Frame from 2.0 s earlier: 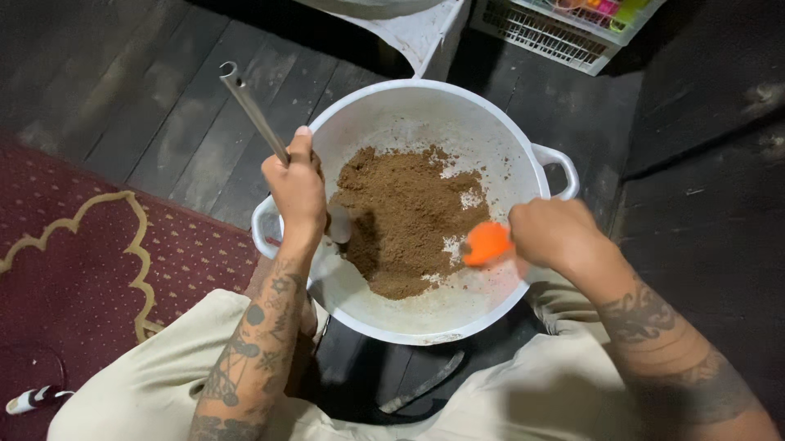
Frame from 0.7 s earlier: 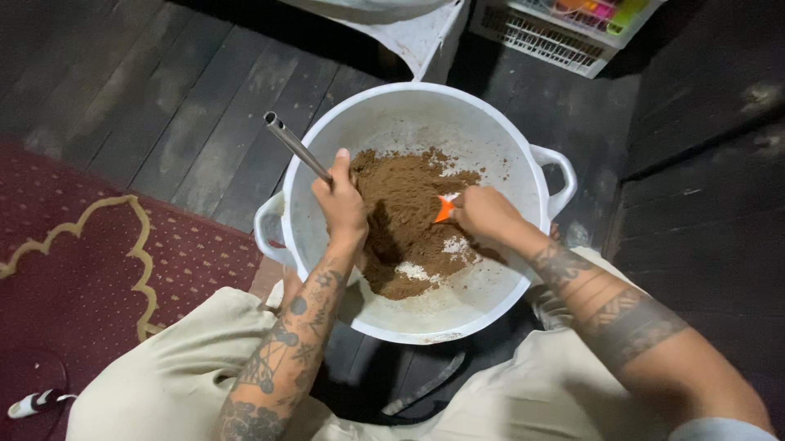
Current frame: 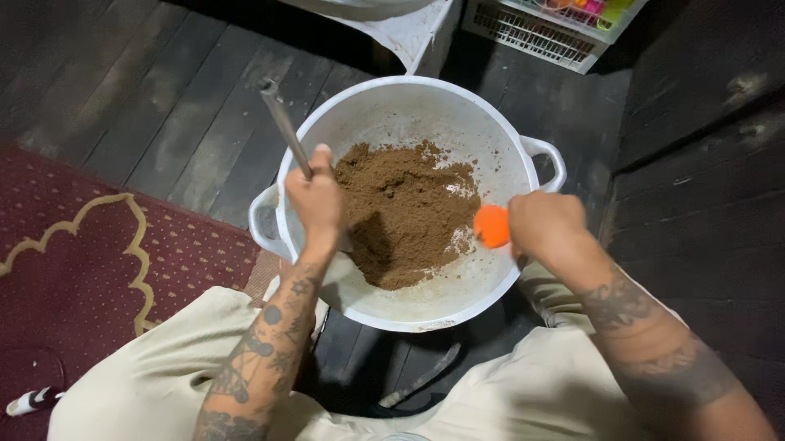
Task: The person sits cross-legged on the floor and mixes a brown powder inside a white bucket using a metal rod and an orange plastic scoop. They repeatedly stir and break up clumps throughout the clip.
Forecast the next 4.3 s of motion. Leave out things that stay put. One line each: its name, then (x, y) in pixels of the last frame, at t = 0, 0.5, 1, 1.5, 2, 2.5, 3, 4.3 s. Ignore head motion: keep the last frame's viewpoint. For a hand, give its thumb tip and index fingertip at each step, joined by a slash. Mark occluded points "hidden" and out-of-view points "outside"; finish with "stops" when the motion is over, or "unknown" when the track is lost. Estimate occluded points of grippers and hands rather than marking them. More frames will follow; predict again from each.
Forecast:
long-handled metal spatula: (307, 172) (334, 174) (294, 150) (282, 165) (333, 176) (320, 134) (309, 135) (298, 165)
orange plastic scoop: (495, 225) (432, 219) (473, 186) (426, 186) (449, 245) (437, 178) (433, 176) (461, 168)
left hand: (321, 150)/(333, 182) (354, 144)/(365, 185) (313, 127)/(322, 166) (320, 133)/(328, 189) (352, 159)/(354, 198) (343, 111)/(347, 156) (326, 122)/(330, 153) (319, 134)/(332, 182)
right hand: (518, 234)/(527, 229) (451, 225)/(453, 237) (494, 195)/(498, 201) (455, 202)/(448, 196) (464, 251)/(473, 246) (456, 181)/(463, 180) (445, 180)/(441, 174) (494, 176)/(485, 180)

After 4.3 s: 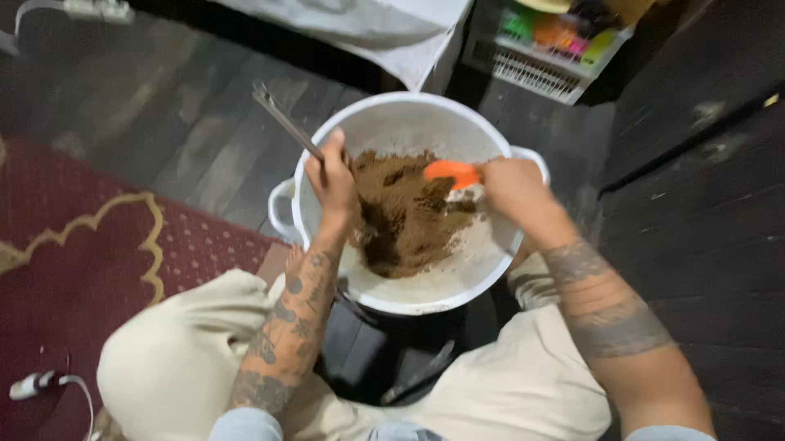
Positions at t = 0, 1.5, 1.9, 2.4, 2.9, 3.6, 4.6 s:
long-handled metal spatula: (319, 156) (328, 158) (293, 144) (337, 171) (309, 154) (276, 154) (306, 171)
orange plastic scoop: (459, 173) (425, 183) (492, 181) (432, 209) (443, 145) (466, 178) (462, 152)
left hand: (338, 131)/(346, 172) (338, 131)/(349, 167) (314, 124)/(319, 164) (347, 146)/(354, 186) (327, 137)/(336, 170) (302, 130)/(312, 175) (331, 145)/(341, 188)
right hand: (487, 180)/(479, 185) (433, 190)/(429, 184) (526, 172)/(524, 176) (437, 218)/(431, 214) (448, 164)/(456, 149) (496, 187)/(506, 181) (481, 167)/(478, 158)

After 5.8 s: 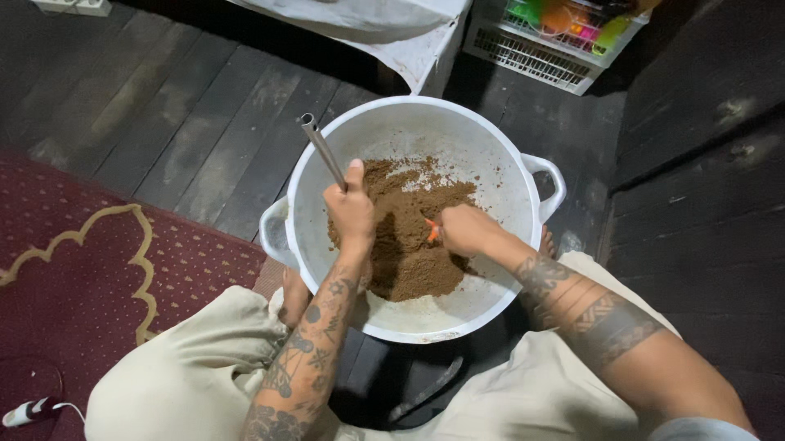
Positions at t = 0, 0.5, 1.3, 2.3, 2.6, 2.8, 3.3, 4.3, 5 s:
long-handled metal spatula: (341, 184) (321, 166) (286, 169) (327, 159) (394, 174) (359, 168) (309, 166) (353, 184) (317, 160)
orange plastic scoop: (434, 230) (464, 161) (490, 212) (512, 241) (440, 274) (421, 252) (489, 219) (446, 262) (452, 174)
left hand: (357, 161)/(365, 198) (345, 146)/(331, 183) (321, 148)/(314, 189) (355, 139)/(352, 172) (406, 172)/(404, 200) (381, 153)/(386, 183) (337, 146)/(342, 175) (373, 169)/(365, 203) (329, 150)/(343, 179)
right hand: (439, 233)/(445, 239) (487, 177)/(477, 160) (521, 197)/(529, 210) (538, 233)/(555, 239) (459, 274)/(469, 273) (441, 252)/(448, 262) (517, 249)/(519, 223) (472, 252)/(475, 266) (477, 185)/(475, 177)

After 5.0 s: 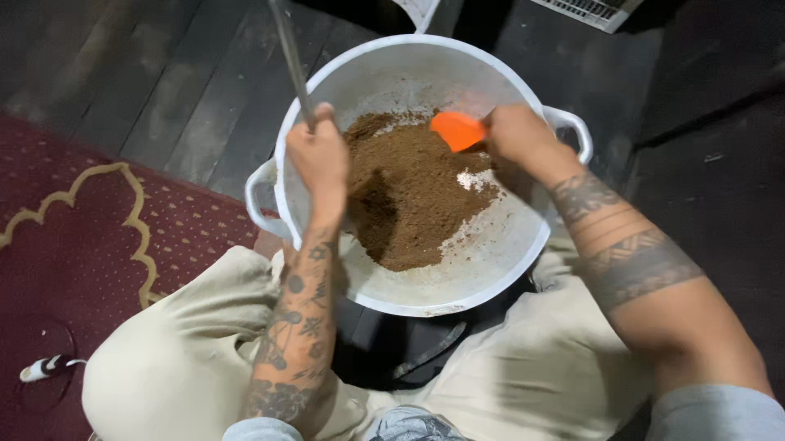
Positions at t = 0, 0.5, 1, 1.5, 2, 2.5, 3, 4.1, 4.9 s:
long-handled metal spatula: (308, 116) (300, 153) (266, 150) (267, 123) (315, 118) (303, 150) (293, 177) (326, 219) (306, 192)
orange plastic scoop: (462, 130) (430, 186) (513, 180) (519, 184) (488, 214) (442, 185) (474, 238) (451, 181) (432, 221)
left hand: (321, 104)/(338, 139) (325, 127)/(334, 165) (247, 98)/(263, 111) (222, 86)/(259, 111) (277, 60)/(301, 98) (277, 102)/(308, 153) (301, 128)/(320, 182) (312, 167)/(340, 218) (303, 156)/(326, 197)
right hand: (490, 142)/(488, 132) (459, 188)/(466, 188) (548, 178)/(538, 170) (552, 184)/(546, 181) (532, 233)/(522, 236) (463, 195)/(454, 190) (503, 229)/(507, 232) (466, 199)/(470, 204) (443, 230)/(441, 231)

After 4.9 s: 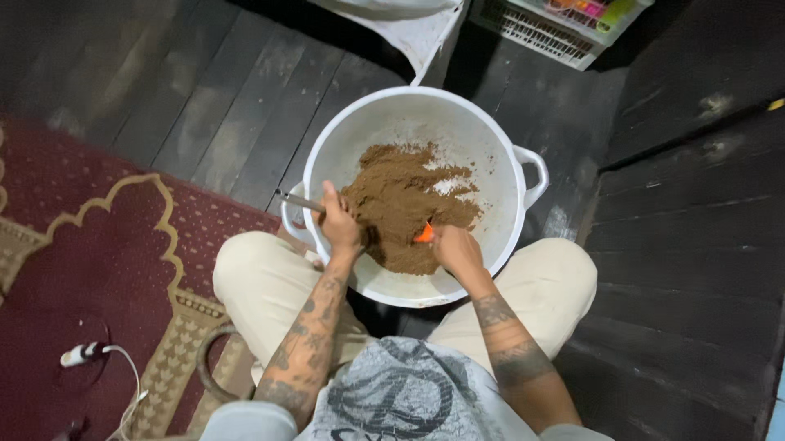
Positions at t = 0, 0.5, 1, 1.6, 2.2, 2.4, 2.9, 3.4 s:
long-handled metal spatula: (328, 211) (314, 242) (336, 217) (333, 216) (337, 261) (334, 262) (327, 269) (352, 221)
orange plastic scoop: (426, 233) (485, 212) (429, 214) (413, 239) (411, 143) (384, 155) (469, 201) (433, 212)
left hand: (326, 183)/(343, 215) (318, 210)/(338, 245) (339, 183)/(350, 222) (332, 179)/(350, 218) (336, 227)/(353, 265) (338, 227)/(351, 265) (323, 241)/(347, 274) (348, 190)/(364, 221)
right hand: (435, 240)/(434, 241) (504, 231)/(502, 223) (449, 229)/(439, 220) (418, 247)/(424, 254) (437, 154)/(431, 156) (410, 149)/(403, 155) (492, 219)/(488, 210) (439, 227)/(436, 223)

